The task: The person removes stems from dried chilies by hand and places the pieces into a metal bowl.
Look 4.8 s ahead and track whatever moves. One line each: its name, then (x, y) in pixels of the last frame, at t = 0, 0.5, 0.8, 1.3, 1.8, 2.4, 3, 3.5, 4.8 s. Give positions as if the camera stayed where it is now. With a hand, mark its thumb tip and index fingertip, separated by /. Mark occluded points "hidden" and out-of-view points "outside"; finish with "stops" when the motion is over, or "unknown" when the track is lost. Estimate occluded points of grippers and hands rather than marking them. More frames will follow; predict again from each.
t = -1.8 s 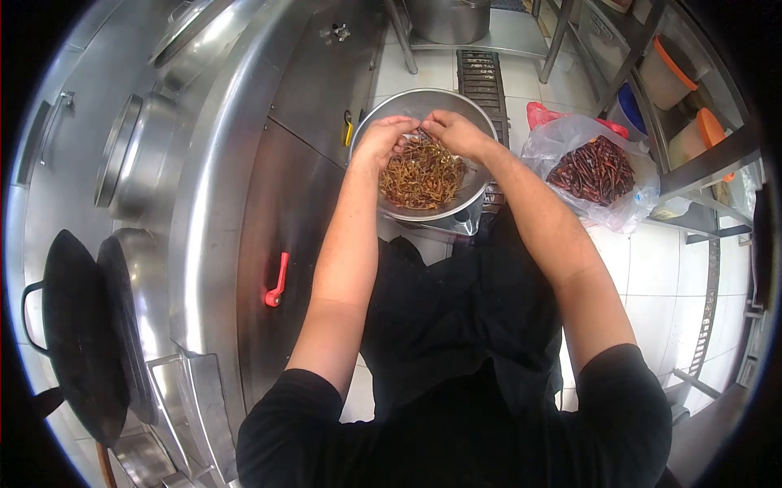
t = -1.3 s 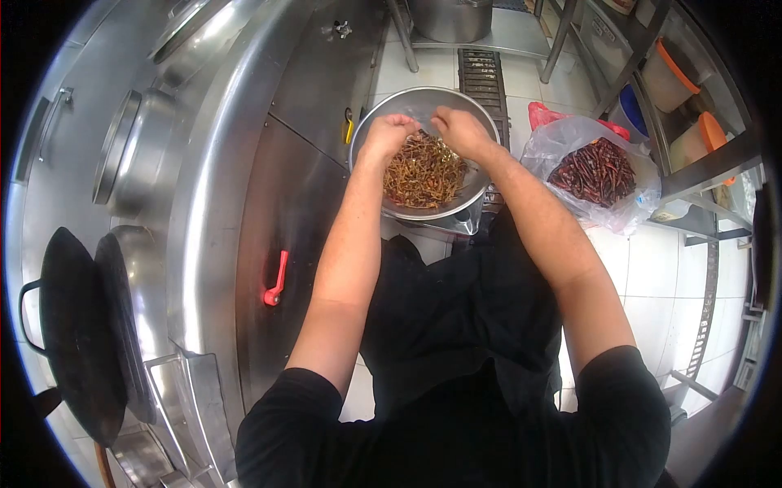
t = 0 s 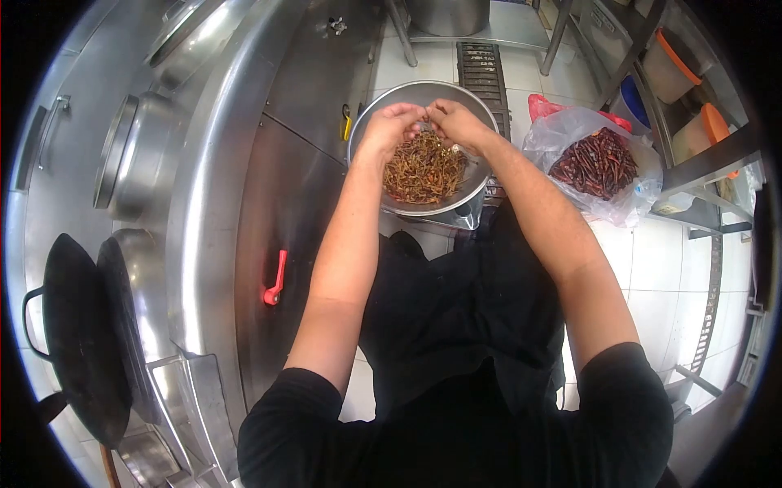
bunch of dried red chili pieces: (435, 112) (442, 106) (452, 106) (431, 118) (433, 118) (455, 99) (446, 109) (435, 126) (441, 111)
left hand: (420, 111)/(421, 111) (431, 116)/(429, 116) (431, 151)/(428, 147) (419, 117)/(421, 118) (425, 113)/(423, 117) (431, 145)/(430, 134) (421, 130)/(417, 129) (424, 121)/(423, 122) (418, 127)/(414, 127)
right hand: (426, 110)/(429, 121) (431, 106)/(434, 114) (440, 107)/(441, 112) (426, 123)/(431, 128) (424, 125)/(433, 123) (444, 98)/(444, 105) (434, 114)/(434, 120) (425, 133)/(428, 126) (430, 118)/(432, 123)

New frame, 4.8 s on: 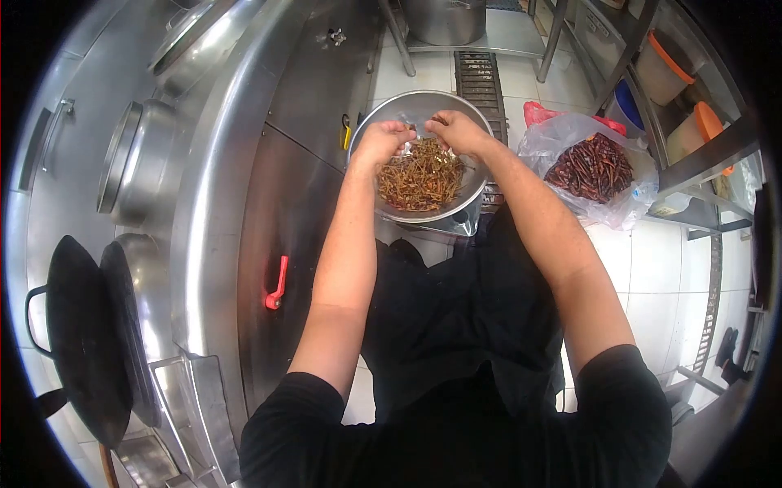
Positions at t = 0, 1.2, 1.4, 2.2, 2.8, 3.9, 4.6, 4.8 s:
left hand: (416, 136)/(412, 136) (427, 136)/(429, 141) (423, 136)/(424, 142) (424, 119)/(426, 118) (419, 125)/(420, 123) (422, 122)/(423, 125) (417, 123)/(416, 125) (414, 118)/(413, 118)
right hand: (427, 127)/(429, 132) (420, 127)/(431, 125) (419, 129)/(429, 123) (427, 103)/(432, 112) (425, 120)/(429, 126) (422, 116)/(421, 117) (422, 127)/(427, 122) (421, 124)/(425, 120)

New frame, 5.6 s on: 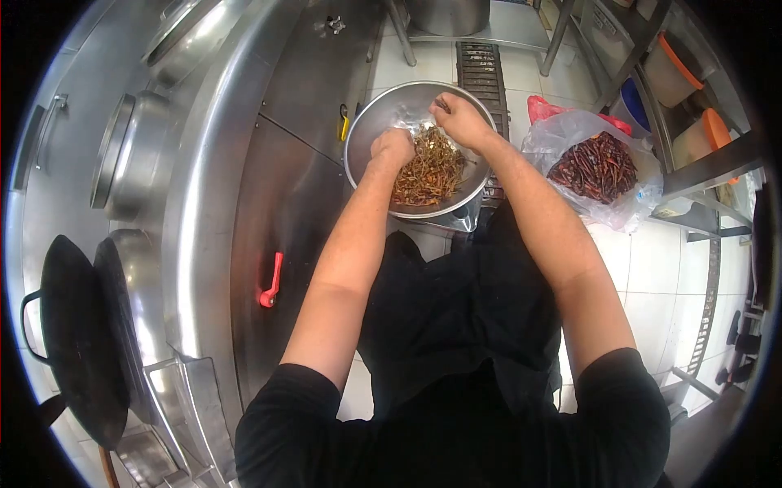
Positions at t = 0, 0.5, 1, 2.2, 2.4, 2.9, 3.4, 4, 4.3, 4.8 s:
left hand: (409, 149)/(409, 143) (417, 154)/(411, 147) (404, 148)/(399, 145) (412, 103)/(413, 103) (415, 101)/(416, 100) (412, 101)/(415, 101) (403, 119)/(402, 112) (416, 124)/(410, 125) (430, 115)/(430, 116) (426, 113)/(429, 117)

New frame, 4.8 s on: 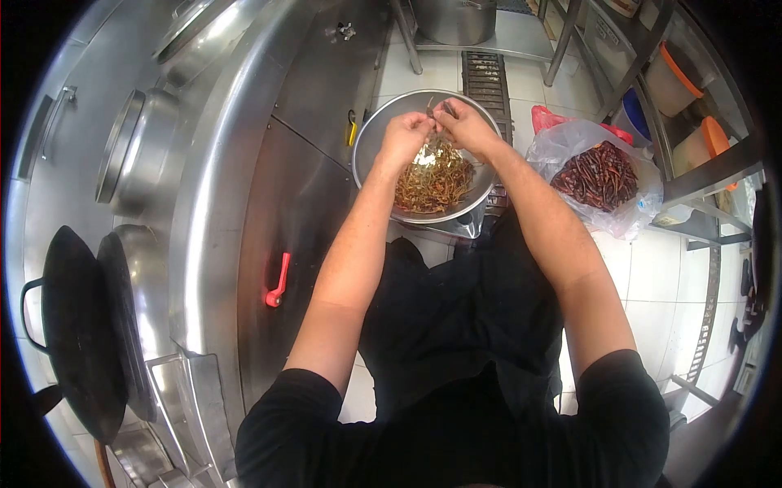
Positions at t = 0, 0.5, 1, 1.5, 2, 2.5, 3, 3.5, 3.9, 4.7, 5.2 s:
bunch of dried red chili pieces: (447, 111) (436, 127) (436, 124) (442, 115) (610, 172) hidden hidden hidden hidden hidden hidden
bunch of dried red chili pieces: hidden hidden hidden hidden hidden hidden (401, 147) (413, 140) (412, 131) (424, 126) (416, 129)
left hand: (433, 121)/(437, 124) (427, 123)/(425, 121) (425, 122)/(425, 121) (402, 105)/(402, 105) (385, 139)/(379, 126) (367, 145)/(371, 134) (382, 146)/(380, 136) (403, 147)/(401, 145) (401, 133)/(400, 134) (420, 125)/(417, 122) (410, 121)/(406, 122)
right hand: (435, 114)/(435, 115) (430, 133)/(436, 126) (427, 131)/(429, 134) (426, 120)/(429, 124) (602, 172)/(605, 167) (434, 138)/(427, 136) (405, 152)/(403, 145) (415, 147)/(416, 140) (410, 135)/(414, 131) (417, 113)/(416, 120) (411, 119)/(413, 130)

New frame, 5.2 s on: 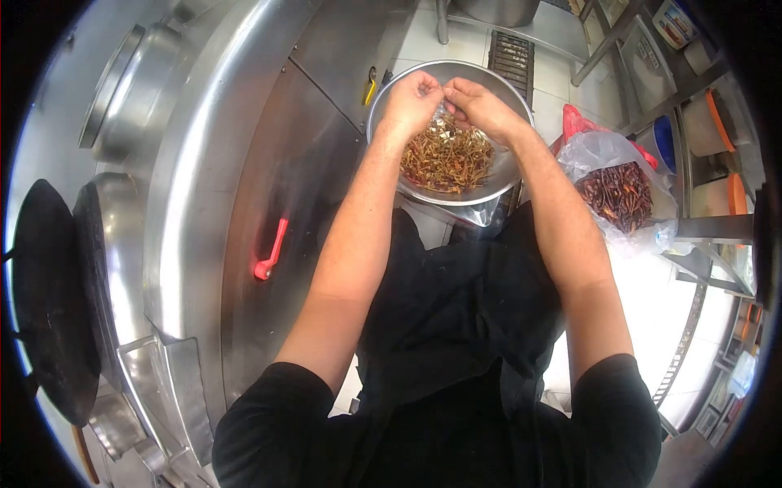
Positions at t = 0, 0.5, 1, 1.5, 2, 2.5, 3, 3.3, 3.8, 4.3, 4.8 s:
bunch of dried red chili pieces: (450, 101) (447, 106) (444, 110) (441, 114) (456, 97) (480, 90) (473, 95) (455, 90) (449, 98) (461, 106) (468, 97)
left hand: (444, 91)/(439, 91) (426, 71)/(427, 72) (409, 130)/(407, 126) (429, 120)/(423, 115) (449, 99)/(442, 96) (417, 133)/(412, 127) (433, 109)/(431, 109) (447, 105)/(445, 105) (436, 94)/(436, 95) (413, 141)/(419, 134) (416, 151)/(414, 148)
right hand: (446, 89)/(446, 101) (447, 80)/(444, 86) (464, 80)/(460, 86) (440, 111)/(442, 110) (453, 91)/(447, 101) (473, 72)/(471, 83) (465, 81)/(462, 88) (445, 91)/(443, 93) (444, 104)/(450, 100) (458, 109)/(460, 107) (466, 99)/(460, 100)

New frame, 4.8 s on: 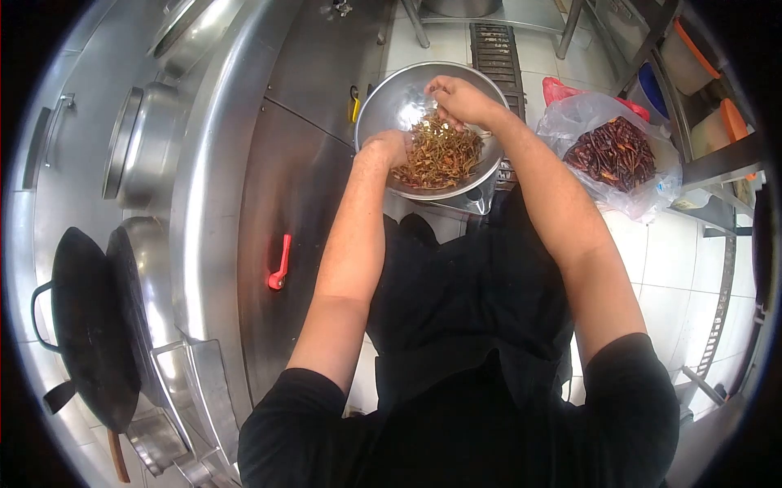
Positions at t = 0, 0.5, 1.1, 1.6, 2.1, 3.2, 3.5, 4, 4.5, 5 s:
bunch of dried red chili pieces: (437, 94) (441, 97) (421, 110) (443, 95) (441, 96) (426, 106) (442, 94) (443, 92) (425, 96) (426, 105)
left hand: (406, 155)/(405, 152) (406, 131)/(403, 133) (411, 110)/(408, 109) (397, 140)/(405, 132) (401, 122)/(400, 121) (416, 111)/(416, 111) (404, 120)/(401, 115) (406, 133)/(405, 130) (423, 111)/(420, 110) (420, 105)/(416, 104)
right hand: (435, 96)/(431, 99) (436, 98)/(434, 103) (415, 117)/(419, 112) (438, 101)/(440, 102) (435, 102)/(440, 109) (427, 110)/(426, 107) (439, 98)/(442, 95) (435, 95)/(438, 102) (419, 102)/(422, 105) (423, 109)/(430, 105)

